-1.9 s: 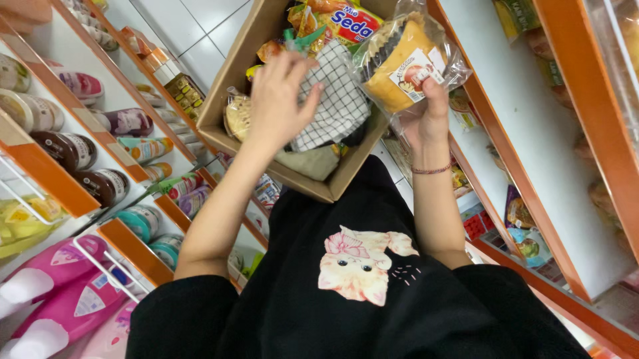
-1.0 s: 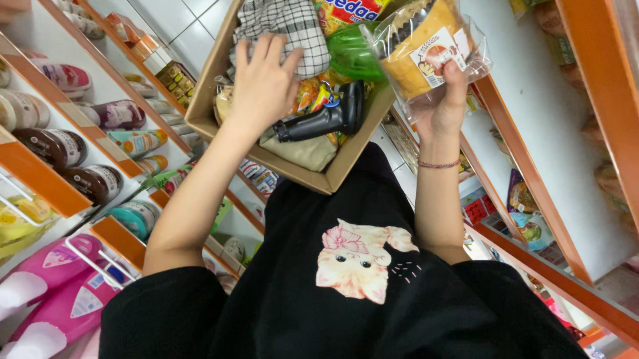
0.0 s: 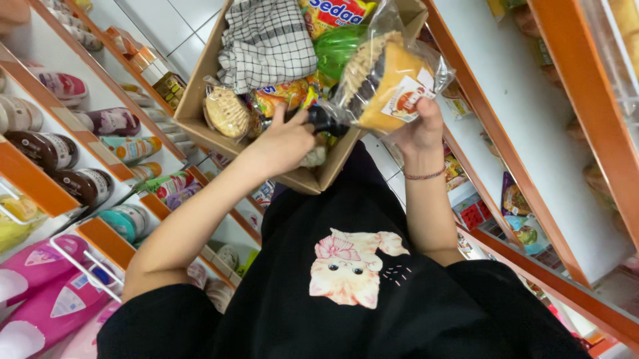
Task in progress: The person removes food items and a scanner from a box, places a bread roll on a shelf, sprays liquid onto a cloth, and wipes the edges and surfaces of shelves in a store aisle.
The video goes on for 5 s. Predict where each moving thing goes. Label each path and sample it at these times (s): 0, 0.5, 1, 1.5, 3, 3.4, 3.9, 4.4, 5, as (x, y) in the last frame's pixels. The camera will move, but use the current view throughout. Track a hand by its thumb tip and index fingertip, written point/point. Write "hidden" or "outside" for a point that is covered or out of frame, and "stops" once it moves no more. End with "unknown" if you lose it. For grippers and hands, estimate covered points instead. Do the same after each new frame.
wrapped bread roll with price sticker: (389, 85) (386, 100) (357, 101) (329, 96) (294, 126) (342, 58) (348, 52) (329, 80) (372, 51)
olive green cloth: (313, 155) (242, 78) (256, 160) (199, 199) (185, 135) (142, 205) (189, 158) (76, 198) (239, 144)
black barcode scanner: (321, 119) (166, 186) stops
left hand: (304, 156)/(304, 148) (243, 101)/(220, 73) (312, 163)/(298, 103) (240, 181)/(234, 150) (241, 121)/(249, 85) (325, 175)/(315, 121) (214, 164)/(221, 132) (218, 169)/(206, 96) (294, 149)/(293, 122)
right hand: (422, 99)/(396, 68) (428, 109)/(386, 66) (363, 126)/(337, 69) (345, 117)/(332, 50) (314, 123)/(305, 70) (346, 119)/(297, 35) (402, 63)/(338, 16) (384, 100)/(327, 35) (439, 57)/(384, 8)

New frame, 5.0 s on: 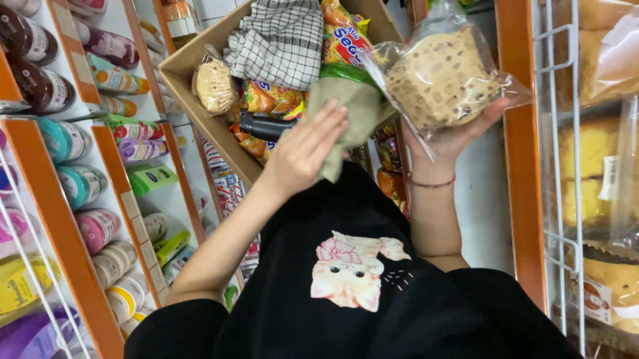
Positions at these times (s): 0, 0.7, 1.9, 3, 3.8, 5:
wrapped bread roll with price sticker: (439, 80) (422, 98) (409, 102) (420, 94) (412, 136) (426, 98)
checkered cloth: (277, 44) (282, 43) (340, 134) (351, 142) (351, 126) (290, 66)
olive green cloth: (344, 115) (263, 159) stops
black barcode scanner: (268, 126) (268, 126) hidden hidden hidden (332, 130)
left hand: (332, 144)/(344, 117) (294, 59)/(311, 25) (382, 194)/(388, 146) (375, 179)/(392, 183) (375, 172)/(392, 143) (325, 150)/(320, 116)
right hand: (504, 106)/(463, 46) (475, 124)/(446, 62) (427, 133)/(396, 61) (422, 111)/(391, 89) (421, 122)/(387, 105) (478, 108)/(433, 67)

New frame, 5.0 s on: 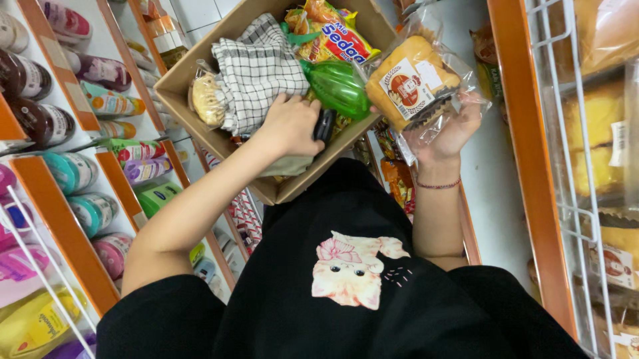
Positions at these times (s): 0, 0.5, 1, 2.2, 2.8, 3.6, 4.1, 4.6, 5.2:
wrapped bread roll with price sticker: (413, 84) (415, 82) (410, 82) (417, 81) (426, 100) (486, 226) (532, 261) (574, 229) (583, 236)
black barcode scanner: (323, 124) (322, 112) (272, 94) (364, 161) (316, 89) (379, 145) stops
left hand: (319, 145)/(311, 111) (319, 138)/(306, 110) (250, 101)/(301, 79) (374, 204)/(376, 148) (315, 126)/(299, 81) (458, 249)/(488, 201) (508, 265)/(554, 240) (552, 233)/(601, 211) (554, 238)/(602, 209)
right hand: (467, 90)/(419, 50) (472, 87)/(418, 50) (473, 71)/(401, 45) (481, 73)/(424, 44) (482, 103)/(432, 67) (476, 265)/(485, 224) (500, 272)/(539, 261) (538, 240)/(595, 263) (554, 249)/(610, 268)

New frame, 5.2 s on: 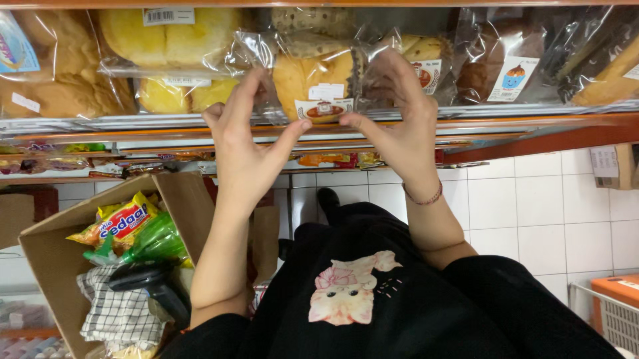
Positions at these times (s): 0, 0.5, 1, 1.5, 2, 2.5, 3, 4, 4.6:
wrapped bread roll with price sticker: (316, 84) (316, 80) (319, 80) (316, 83) (308, 84) (298, 77) (265, 104) stops
wrapped bread roll: (135, 353) (135, 353) (135, 353) (135, 353) (135, 353) (135, 353) (135, 353) outside outside
left hand: (308, 125)/(258, 71) (305, 119)/(262, 65) (304, 112)/(267, 69) (308, 116)/(265, 73) (305, 116)/(257, 71) (286, 94)/(251, 67) (221, 185)/(191, 164) outside outside
right hand: (338, 117)/(381, 49) (342, 110)/(379, 52) (357, 101)/(377, 59) (338, 113)/(373, 63) (329, 112)/(360, 61) (322, 100)/(359, 47) (332, 110)/(354, 82) (69, 347)/(47, 350) outside

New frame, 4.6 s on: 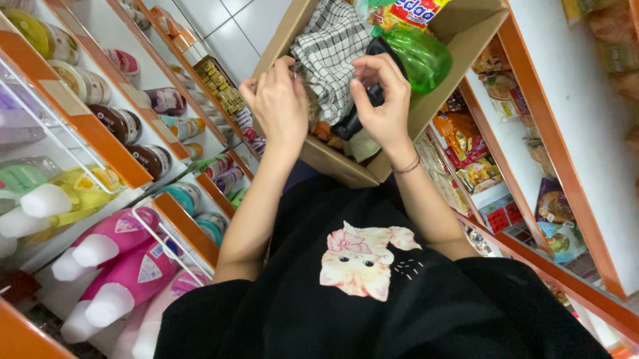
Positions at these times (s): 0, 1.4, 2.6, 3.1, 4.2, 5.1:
wrapped bread roll: (300, 95) (502, 153) outside outside outside outside
left hand: (294, 79)/(289, 61) (496, 181)/(509, 87) outside outside outside outside
right hand: (354, 81)/(353, 65) (517, 192)/(527, 135) outside outside outside outside

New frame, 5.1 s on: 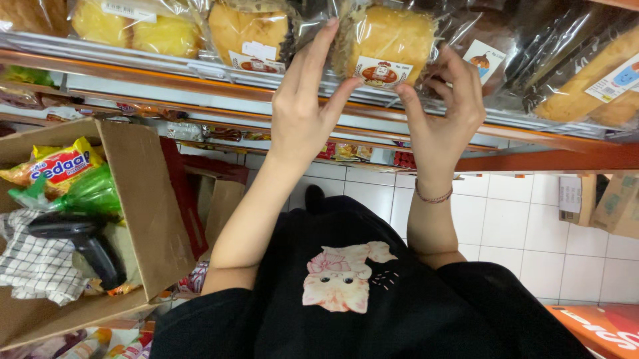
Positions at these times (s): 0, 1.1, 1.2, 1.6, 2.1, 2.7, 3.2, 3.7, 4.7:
checkered cloth: (38, 261) (38, 261) (38, 261) (52, 292) (56, 299) (46, 303) (27, 331) outside outside
olive green cloth: (118, 254) (118, 254) (118, 254) (118, 254) (118, 254) (118, 254) (118, 254) (118, 254) (114, 350)
black barcode scanner: (80, 239) (80, 239) (80, 239) (80, 239) (83, 263) (35, 301) (20, 320) (20, 320) outside
open cardboard box: (75, 224) (75, 224) (75, 224) (75, 224) (75, 224) (75, 224) (75, 224) (79, 301) (69, 313)
left hand: (359, 79)/(329, 25) (39, 339)/outside (45, 340)/outside outside outside (37, 345)/(29, 345) outside outside outside
right hand: (395, 84)/(440, 49) (53, 274)/(34, 270) (30, 292)/(11, 289) (24, 309)/outside (25, 311)/outside (4, 333)/outside (9, 234)/outside (51, 227)/(43, 211) (73, 240)/(101, 229)

